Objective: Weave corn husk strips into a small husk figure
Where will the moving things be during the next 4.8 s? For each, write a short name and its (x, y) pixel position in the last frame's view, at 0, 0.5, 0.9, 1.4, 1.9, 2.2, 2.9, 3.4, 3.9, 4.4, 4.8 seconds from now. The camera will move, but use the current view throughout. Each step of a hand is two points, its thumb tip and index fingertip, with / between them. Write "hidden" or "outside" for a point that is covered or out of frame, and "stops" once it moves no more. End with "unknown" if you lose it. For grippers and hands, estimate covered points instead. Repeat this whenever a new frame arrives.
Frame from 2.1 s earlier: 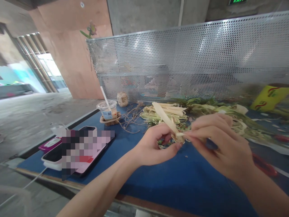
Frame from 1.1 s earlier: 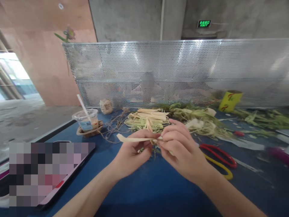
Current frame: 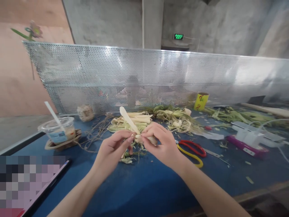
knotted pale corn husk strips: (138, 138) (139, 137) (140, 137) (138, 136) (136, 136) (137, 139) (137, 140) (140, 135) (146, 127) (135, 143) (132, 141)
left hand: (134, 138)/(135, 138) (134, 143)/(137, 135) (133, 143)/(139, 137) (132, 142)/(135, 133) (130, 141)/(129, 133) (129, 142)/(129, 133) (128, 138)/(102, 114) (129, 137)/(117, 118) (127, 140)/(127, 131) (132, 157)/(138, 135) (135, 146)/(140, 142)
right hand: (145, 138)/(145, 142) (145, 137)/(144, 139) (143, 137)/(141, 138) (140, 135)/(141, 137) (136, 135)/(140, 137) (139, 136)/(142, 139) (132, 143)/(126, 136) (141, 136)/(139, 133) (149, 128)/(148, 125) (137, 147)/(134, 127) (140, 144)/(137, 139)

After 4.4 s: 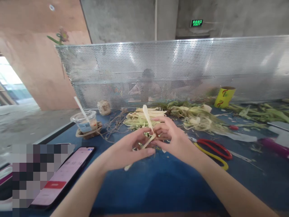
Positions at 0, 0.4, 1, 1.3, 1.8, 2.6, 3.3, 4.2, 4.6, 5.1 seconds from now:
knotted pale corn husk strips: (153, 136) (150, 134) (145, 130) (141, 129) (146, 132) (155, 131) (157, 126) (148, 132) (148, 134) (149, 135)
left hand: (151, 149)/(156, 129) (154, 140)/(157, 136) (148, 129)/(152, 131) (149, 131)/(148, 129) (143, 124)/(150, 123) (151, 131)/(151, 120) (155, 141)/(154, 126) (152, 130)/(152, 135) (153, 132)/(151, 137) (149, 128)/(152, 123)
right hand: (155, 141)/(153, 120) (158, 137)/(155, 132) (161, 130)/(162, 124) (156, 136)/(155, 140) (156, 144)/(151, 131) (153, 134)/(153, 137) (160, 125)/(154, 121) (157, 128)/(149, 123) (157, 139)/(161, 145) (155, 142)/(152, 135)

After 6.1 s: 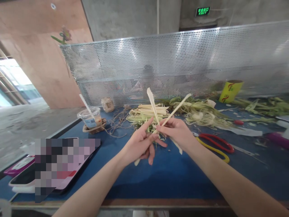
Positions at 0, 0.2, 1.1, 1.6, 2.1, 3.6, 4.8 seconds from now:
knotted pale corn husk strips: (158, 127) (158, 126) (152, 129) (154, 127) (152, 131) stops
left hand: (158, 134)/(152, 117) (158, 133)/(156, 118) (157, 130)/(156, 133) (153, 126)/(156, 123) (151, 126)/(156, 125) (152, 128)/(153, 124) (152, 128)/(151, 126)
right hand: (156, 127)/(157, 129) (157, 125)/(157, 127) (156, 126)/(154, 124) (157, 123)/(157, 125) (150, 132)/(149, 133) (158, 125)/(155, 125) (155, 127)/(154, 129)

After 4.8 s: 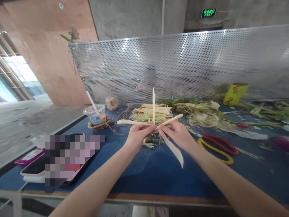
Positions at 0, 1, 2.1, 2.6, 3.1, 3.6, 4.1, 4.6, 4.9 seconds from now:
knotted pale corn husk strips: (157, 127) (158, 131) (158, 134) (167, 141) (163, 142) (162, 139) (161, 139) (159, 139) (159, 138)
left hand: (157, 126)/(156, 125) (158, 130)/(158, 130) (164, 136)/(163, 140) (165, 137)/(169, 144) (167, 139)/(165, 146) (164, 136)/(165, 143) (163, 135)/(164, 141) (162, 134)/(162, 141) (162, 134)/(162, 141)
right hand: (160, 125)/(159, 128) (161, 133)/(160, 133) (165, 133)/(154, 131) (167, 125)/(161, 112) (168, 137)/(158, 137) (170, 138)/(164, 140) (168, 140)/(165, 142) (168, 143)/(163, 143) (165, 140)/(163, 143)

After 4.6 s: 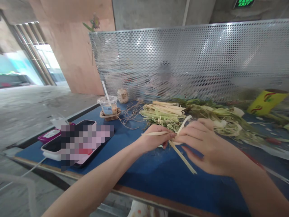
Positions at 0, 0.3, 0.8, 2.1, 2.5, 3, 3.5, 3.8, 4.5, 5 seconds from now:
knotted pale corn husk strips: (173, 139) (173, 139) (171, 137) (171, 131) (167, 125) (162, 121) (167, 120) (162, 117) (182, 126) (187, 124)
left hand: (177, 135)/(175, 142) (176, 135)/(175, 142) (175, 132)/(174, 137) (171, 129)/(172, 136) (167, 119)/(168, 122) (162, 117)/(164, 119) (172, 126)/(173, 122) (166, 118)/(165, 115) (172, 122)/(172, 127) (157, 118)/(171, 117)
right hand: (184, 146)/(177, 145) (180, 142)/(176, 145) (182, 140)/(174, 140) (174, 138)/(170, 139) (165, 145)/(166, 149) (164, 141)/(169, 154) (166, 138)/(170, 150) (167, 144)/(172, 159) (176, 129)/(174, 127) (182, 124)/(181, 127)

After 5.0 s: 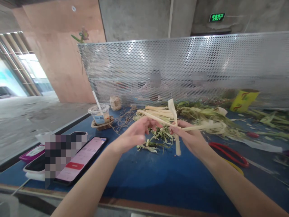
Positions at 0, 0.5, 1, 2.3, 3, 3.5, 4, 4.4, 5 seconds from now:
knotted pale corn husk strips: (175, 128) (165, 135) (168, 133) (166, 135) (160, 128) (158, 129) (162, 132) (161, 135) (161, 130)
left hand: (144, 127)/(160, 123) (162, 129)/(157, 134) (156, 123)/(151, 130) (168, 138)/(167, 122) (162, 131)/(163, 124) (165, 131)/(164, 131) (167, 137)/(168, 127) (168, 138)/(165, 135) (159, 124)/(162, 129)
right hand: (171, 129)/(170, 132) (165, 135)/(167, 146) (166, 132)/(168, 143) (164, 138)/(161, 132) (167, 136)/(164, 127) (166, 138)/(171, 130) (168, 137)/(166, 129) (171, 135)/(168, 136) (174, 125)/(173, 128)

